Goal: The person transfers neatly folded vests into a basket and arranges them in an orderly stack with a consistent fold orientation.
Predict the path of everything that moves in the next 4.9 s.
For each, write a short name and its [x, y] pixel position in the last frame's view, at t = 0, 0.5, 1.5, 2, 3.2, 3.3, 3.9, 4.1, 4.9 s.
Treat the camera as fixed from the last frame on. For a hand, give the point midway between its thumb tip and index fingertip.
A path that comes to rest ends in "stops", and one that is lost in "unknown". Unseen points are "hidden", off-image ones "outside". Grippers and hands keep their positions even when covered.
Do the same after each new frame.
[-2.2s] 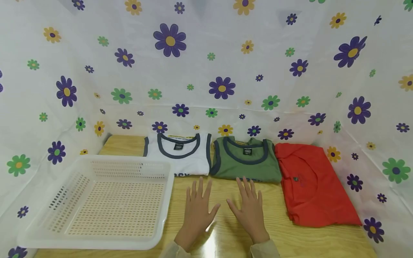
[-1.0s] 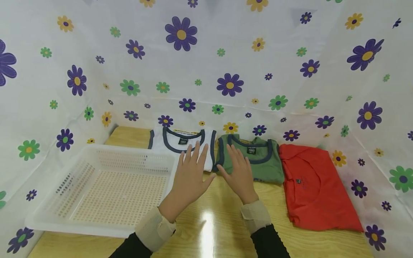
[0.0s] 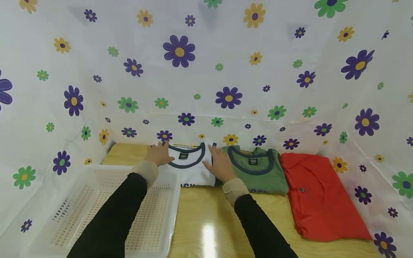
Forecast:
white vest with navy trim: [183, 165] [184, 164] [184, 163] [184, 165] [184, 164] [185, 163] [185, 156] [186, 154] [182, 142]
left hand: [167, 148] [158, 152] [155, 158] [156, 158] unknown
right hand: [199, 152] [201, 153] [206, 156] [205, 158] [203, 157] [203, 156] [205, 151] [206, 150] [206, 138]

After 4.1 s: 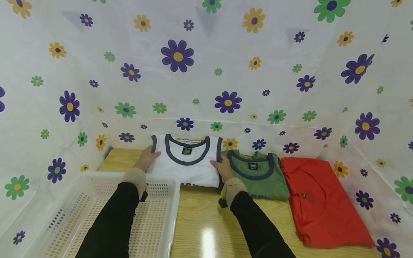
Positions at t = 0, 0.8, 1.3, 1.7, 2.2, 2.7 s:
white vest with navy trim: [186, 161] [182, 148] [166, 149] [152, 157] [140, 171] [130, 185]
left hand: [152, 147] [149, 134] [132, 135] [115, 142] [105, 154] [93, 167]
right hand: [205, 154] [205, 142] [193, 143] [181, 149] [172, 159] [165, 172]

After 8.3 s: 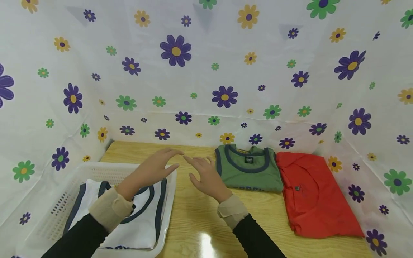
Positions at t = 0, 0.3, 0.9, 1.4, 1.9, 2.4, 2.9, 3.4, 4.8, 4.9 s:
green vest with navy trim: [248, 168] [248, 168] [245, 169] [247, 168] [244, 170] [243, 171] stops
left hand: [177, 158] [201, 153] [224, 158] [217, 160] [213, 163] [211, 166] [211, 168] [210, 162] [210, 159] [210, 158]
right hand: [182, 162] [206, 155] [245, 154] [258, 156] [257, 163] stops

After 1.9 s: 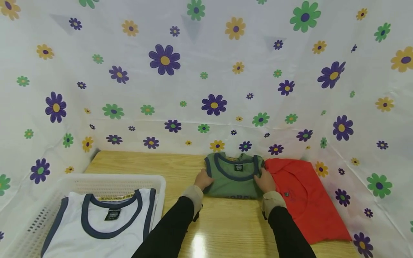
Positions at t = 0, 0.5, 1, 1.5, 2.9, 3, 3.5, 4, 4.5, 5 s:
green vest with navy trim: [235, 176] [234, 178] [233, 179] [233, 179] [232, 182] [233, 181] [237, 174] [236, 168] [229, 169] [217, 171]
left hand: [204, 170] [201, 173] [202, 176] [201, 170] [201, 166] [201, 165] [202, 160] [198, 153] [190, 153] [176, 156]
right hand: [248, 169] [250, 170] [250, 172] [250, 171] [247, 172] [248, 171] [256, 168] [257, 163] [251, 160] [241, 160]

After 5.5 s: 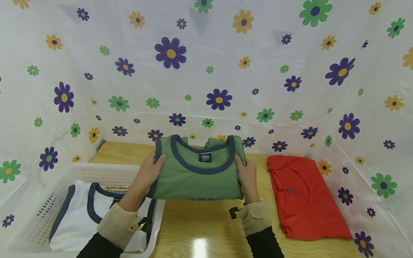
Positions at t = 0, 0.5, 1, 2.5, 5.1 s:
green vest with navy trim: [199, 168] [179, 178] [160, 184] [110, 201] [102, 215]
left hand: [161, 152] [142, 160] [125, 165] [74, 179] [75, 195]
right hand: [227, 156] [211, 160] [195, 165] [154, 182] [135, 194]

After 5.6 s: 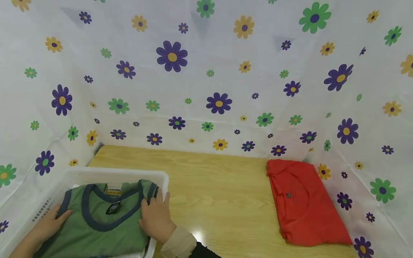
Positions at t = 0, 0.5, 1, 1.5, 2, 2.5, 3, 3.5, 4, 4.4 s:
right hand: [139, 206] [139, 201] [142, 190] [168, 178] [211, 168] [236, 169] [263, 171] [292, 181] [303, 196] [301, 199]

